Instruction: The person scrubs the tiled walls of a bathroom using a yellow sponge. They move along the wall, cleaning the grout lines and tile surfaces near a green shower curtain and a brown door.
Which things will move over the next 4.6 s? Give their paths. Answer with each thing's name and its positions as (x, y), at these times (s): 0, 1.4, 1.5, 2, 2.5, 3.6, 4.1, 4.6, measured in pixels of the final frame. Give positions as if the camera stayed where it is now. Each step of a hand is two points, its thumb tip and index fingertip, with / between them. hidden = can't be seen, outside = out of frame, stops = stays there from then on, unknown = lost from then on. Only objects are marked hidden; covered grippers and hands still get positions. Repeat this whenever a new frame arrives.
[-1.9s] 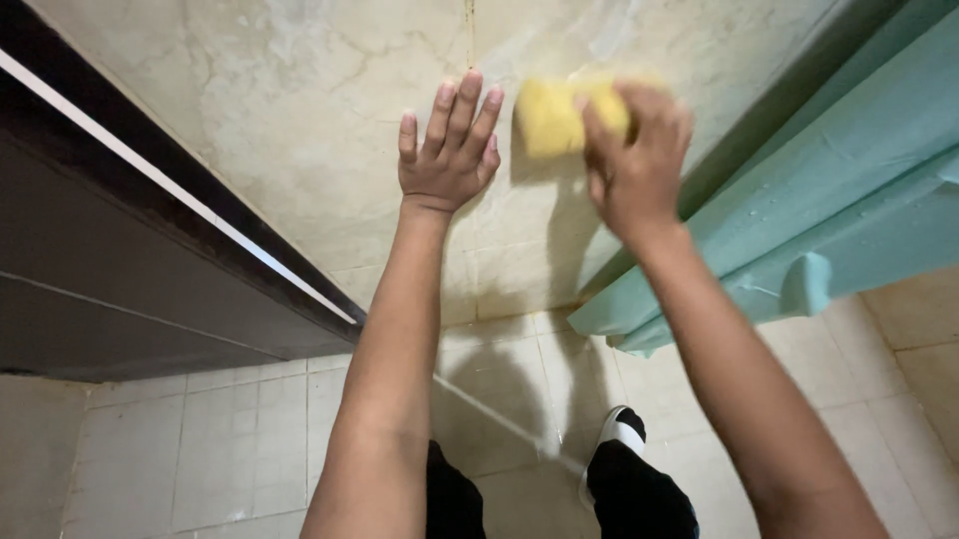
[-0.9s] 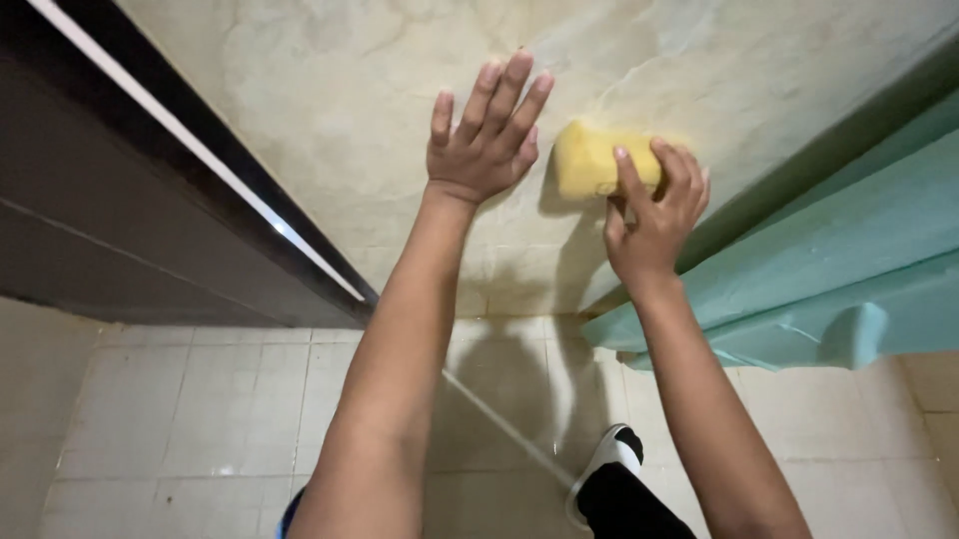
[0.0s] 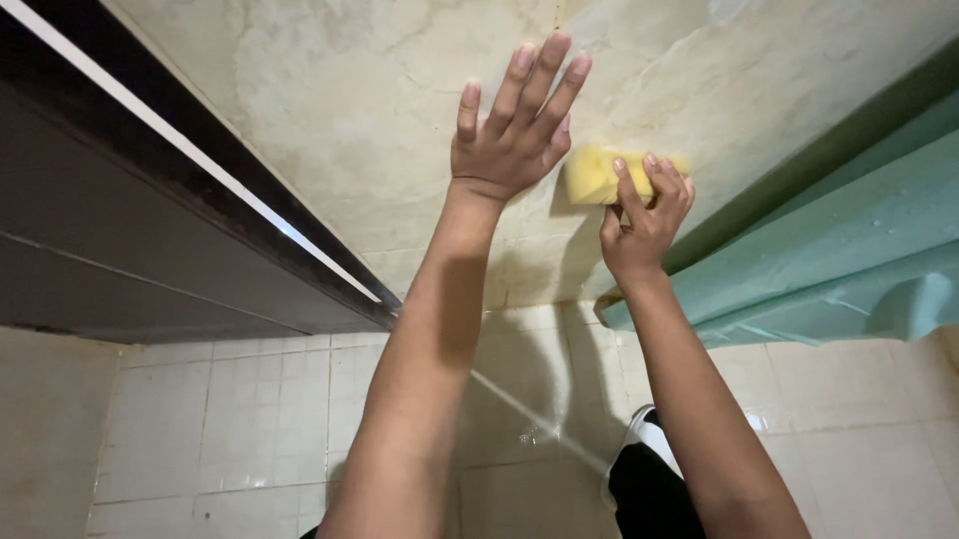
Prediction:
yellow sponge: (625, 177) (624, 171) (627, 166) (654, 33) (562, 87) (590, 89) (631, 37) (635, 39)
left hand: (543, 113)/(576, 60) (543, 104)/(579, 46) (546, 85)/(586, 22) (584, 67)/outside (524, 130)/(530, 85) (560, 124)/(570, 84) (594, 86)/(607, 37) (601, 84)/(613, 37)
right hand: (620, 203)/(615, 165) (610, 191)/(614, 164) (618, 180)/(622, 151) (633, 81)/(644, 20) (587, 112)/(569, 87) (621, 106)/(615, 74) (661, 86)/(657, 29) (670, 68)/(669, 25)

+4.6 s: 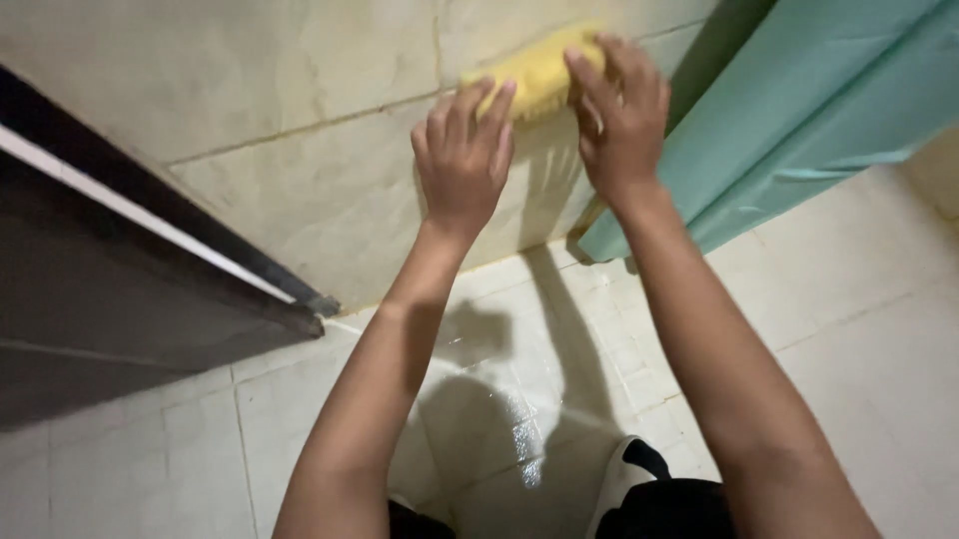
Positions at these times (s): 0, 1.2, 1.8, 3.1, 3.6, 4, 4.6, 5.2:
yellow sponge: (535, 78) (542, 112) (535, 122) (445, 175) (404, 135) (425, 189) (418, 176) (450, 161)
left hand: (508, 130)/(508, 83) (506, 159)/(510, 119) (509, 173)/(513, 131) (419, 210)/(411, 181) (382, 180)/(368, 153) (395, 218)/(398, 194) (411, 221)/(387, 197) (435, 211)/(424, 173)
right hand: (580, 102)/(569, 59) (581, 145)/(563, 100) (574, 137)/(554, 102) (478, 183)/(451, 162) (440, 157)/(413, 131) (458, 200)/(429, 186) (451, 191)/(421, 170) (487, 183)/(467, 158)

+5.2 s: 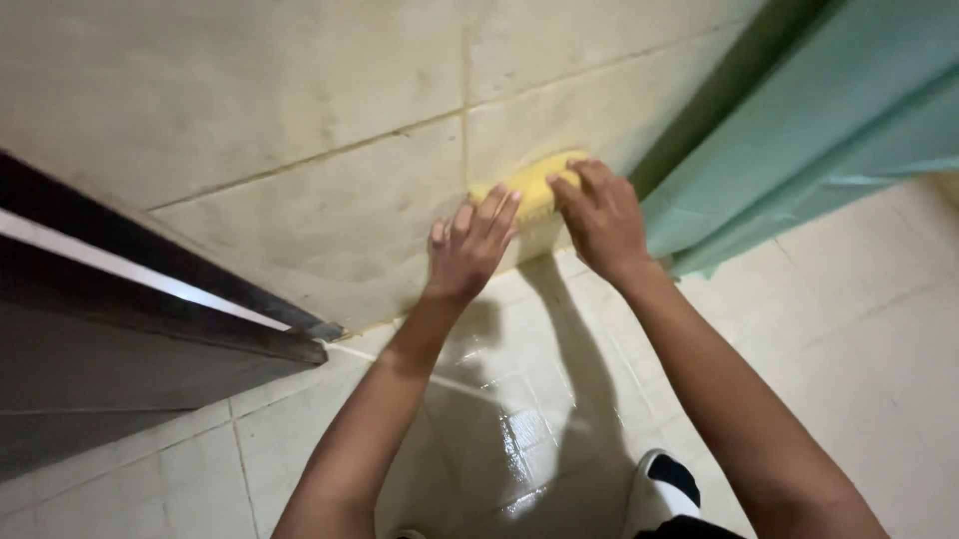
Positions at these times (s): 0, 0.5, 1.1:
yellow sponge: (530, 186) (506, 203) (535, 199)
left hand: (510, 228)/(509, 195) (468, 230)/(488, 198) (491, 232)/(519, 204)
right hand: (560, 205)/(549, 183) (549, 230)/(531, 194) (561, 251)/(547, 218)

